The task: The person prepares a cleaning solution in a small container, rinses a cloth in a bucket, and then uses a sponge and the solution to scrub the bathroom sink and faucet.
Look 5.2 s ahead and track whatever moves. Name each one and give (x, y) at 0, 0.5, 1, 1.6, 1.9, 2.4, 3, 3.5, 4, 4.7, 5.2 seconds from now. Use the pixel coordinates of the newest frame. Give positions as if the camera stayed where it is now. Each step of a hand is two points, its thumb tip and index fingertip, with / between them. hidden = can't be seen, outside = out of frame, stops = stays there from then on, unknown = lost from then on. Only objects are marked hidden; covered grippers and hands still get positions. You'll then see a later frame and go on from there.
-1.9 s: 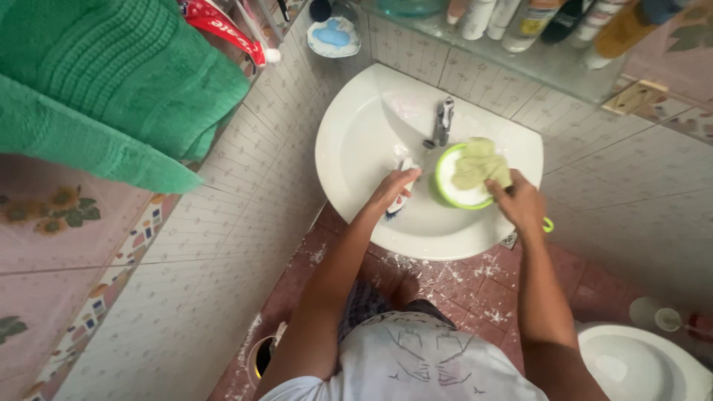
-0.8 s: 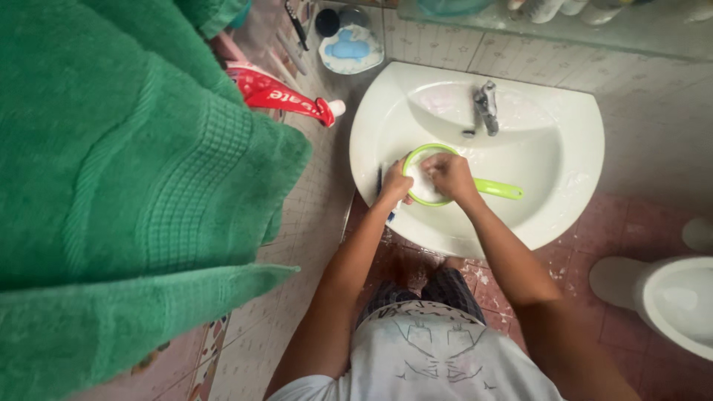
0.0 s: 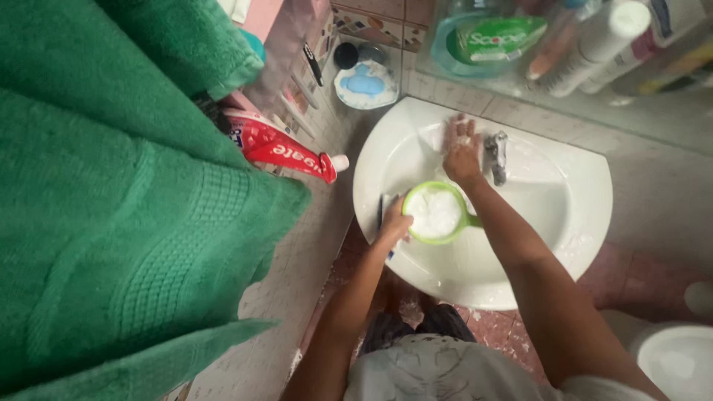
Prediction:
green plastic dipper: (436, 213) (403, 223) (348, 231) (407, 162) (444, 132) (464, 123) (458, 135) (458, 135) (457, 135) (436, 161) (427, 184)
white scrub brush with blue bristles: (387, 223) (358, 234) (326, 274) (376, 207) (407, 173) (430, 168) (416, 189) (438, 200) (465, 213) (539, 174) (516, 150)
left hand: (410, 220)/(412, 191) (376, 235)/(373, 202) (329, 250)/(322, 226) (385, 182)/(382, 157) (423, 147)/(423, 125) (434, 122)/(429, 114) (430, 173)/(419, 154) (449, 173)/(425, 156) (448, 157)/(430, 148) (420, 177)/(428, 167) (412, 201)/(419, 189)
right hand: (442, 148)/(451, 119) (395, 139)/(399, 109) (378, 173)/(368, 145) (443, 185)/(456, 154) (468, 199)/(481, 175) (473, 185)/(486, 164) (453, 208)/(482, 160) (465, 206)/(458, 175) (478, 230)/(475, 202) (530, 183)/(543, 147) (518, 164)/(522, 129)

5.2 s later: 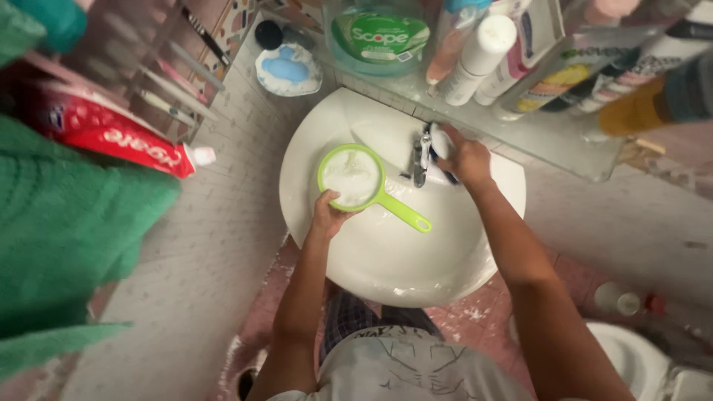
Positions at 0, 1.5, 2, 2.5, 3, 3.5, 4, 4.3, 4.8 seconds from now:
green plastic dipper: (353, 178) (373, 112) (372, 112) (370, 114) (339, 176) (335, 208) (343, 227) (355, 246) (347, 254)
white scrub brush with blue bristles: (441, 150) (484, 180) (492, 177) (461, 177) (438, 162) (501, 185) (519, 205) (509, 226) (505, 239)
left hand: (337, 194)/(348, 182) (358, 121)/(363, 115) (368, 141)/(346, 122) (361, 143)/(364, 125) (329, 200)/(338, 192) (322, 229)/(332, 216) (336, 253)/(343, 236) (348, 270)/(355, 253) (340, 280)/(347, 259)
right hand: (442, 165)/(447, 130) (472, 188)/(490, 166) (472, 185)/(492, 177) (454, 177)/(476, 155) (440, 179)/(452, 160) (485, 190)/(509, 167) (505, 223)/(522, 194) (498, 244)/(511, 212) (490, 251)/(508, 228)

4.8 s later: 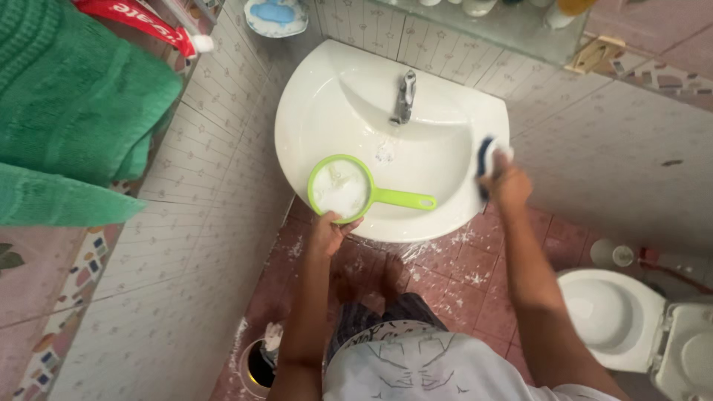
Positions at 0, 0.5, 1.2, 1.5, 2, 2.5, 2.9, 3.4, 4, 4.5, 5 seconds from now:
green plastic dipper: (342, 189) (316, 196) (284, 199) (269, 198) (252, 205) (237, 221) (253, 216) (265, 200) (282, 182) (287, 162) (302, 121)
white scrub brush with blue bristles: (491, 166) (444, 212) (407, 214) (361, 208) (351, 206) (326, 178) (310, 150) (313, 112) (349, 68) (381, 71) (380, 69)
left hand: (337, 215)/(343, 198) (309, 221)/(314, 201) (276, 226)/(283, 210) (265, 227)/(274, 211) (251, 230)/(259, 216) (233, 249)/(242, 231) (249, 241)/(256, 225) (263, 225)/(274, 212) (281, 206)/(290, 194) (280, 186)/(289, 175) (295, 145)/(300, 131)
right hand: (478, 180)/(493, 155) (432, 226)/(450, 210) (388, 209)/(410, 200) (357, 224)/(368, 198) (344, 221)/(343, 201) (327, 194)/(314, 170) (313, 166)/(296, 139) (305, 118)/(293, 96) (340, 78)/(334, 55) (364, 79)/(365, 49) (368, 84)/(370, 53)

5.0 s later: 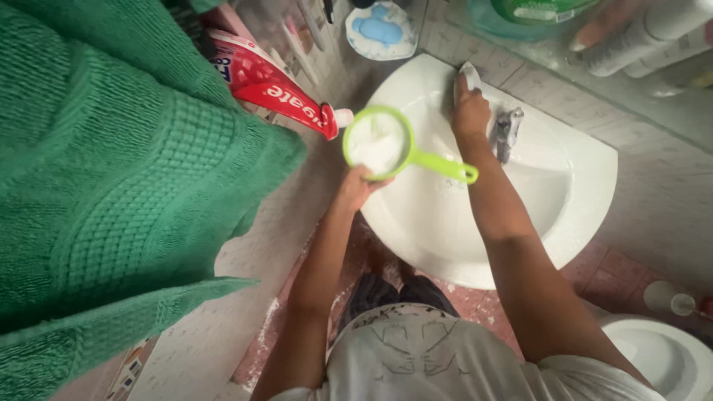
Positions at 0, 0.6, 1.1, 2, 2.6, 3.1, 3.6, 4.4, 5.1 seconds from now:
green plastic dipper: (380, 144) (439, 85) (456, 78) (446, 111) (559, 288) outside outside outside outside
white scrub brush with blue bristles: (468, 87) (473, 140) (480, 121) (461, 198) (459, 181) stops
white toilet lid with seat: outside outside outside outside outside outside outside outside (667, 377)
left hand: (370, 170)/(375, 152) (427, 113)/(431, 94) (451, 115)/(431, 84) (433, 138)/(438, 122) (518, 283)/(533, 254) (650, 398)/(659, 378) outside outside (680, 378)/(664, 367)
right hand: (455, 107)/(465, 74) (462, 157)/(471, 124) (467, 136)/(474, 110) (466, 216)/(463, 203) (548, 336)/(542, 327) outside outside outside outside

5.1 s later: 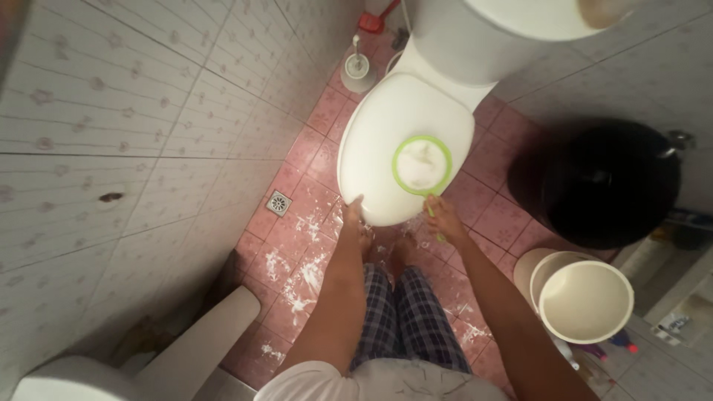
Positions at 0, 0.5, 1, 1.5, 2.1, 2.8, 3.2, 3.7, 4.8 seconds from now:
green plastic dipper: (422, 166) (398, 155) (391, 152) stops
white toilet lid with seat: (403, 147) (404, 143) (393, 122) stops
left hand: (361, 197)/(361, 196) (367, 204)/(364, 194) (383, 185)/(380, 184) (531, 244)/(528, 240) outside outside outside outside outside
right hand: (430, 196)/(426, 208) (405, 183)/(402, 196) (432, 203)/(430, 193) (542, 282)/(535, 288) outside outside outside outside outside

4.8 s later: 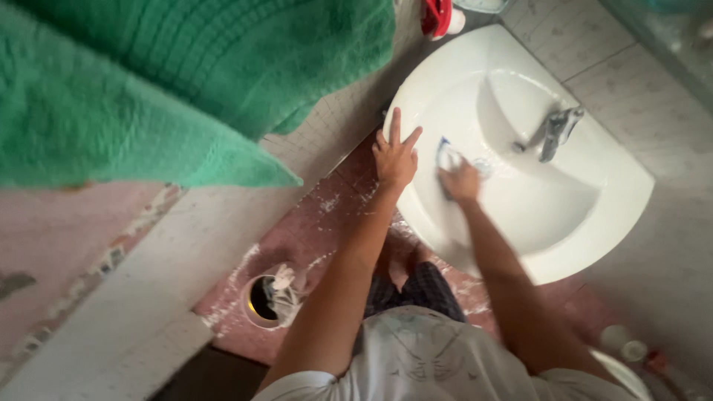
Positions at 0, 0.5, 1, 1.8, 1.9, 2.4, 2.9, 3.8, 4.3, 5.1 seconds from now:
white scrub brush with blue bristles: (449, 164) (484, 177) (489, 173) (495, 187) (470, 172) (476, 157) (478, 146) (481, 209) (467, 226) (534, 194)
left hand: (414, 154)/(419, 128) (414, 159)/(420, 134) (413, 154)/(419, 134) (412, 141)/(423, 107) (413, 141)/(424, 108) (413, 137)/(424, 105) (413, 137)/(424, 109) (433, 149)/(440, 136) (454, 208)/(477, 184) (464, 223)/(488, 203)
right hand: (443, 169)/(457, 158) (473, 176)/(489, 180) (481, 179)/(494, 175) (480, 187)/(502, 186) (459, 162)/(482, 163) (466, 145)/(488, 153) (466, 143)/(481, 145) (457, 193)/(467, 209) (456, 216)/(475, 224) (519, 204)/(527, 204)

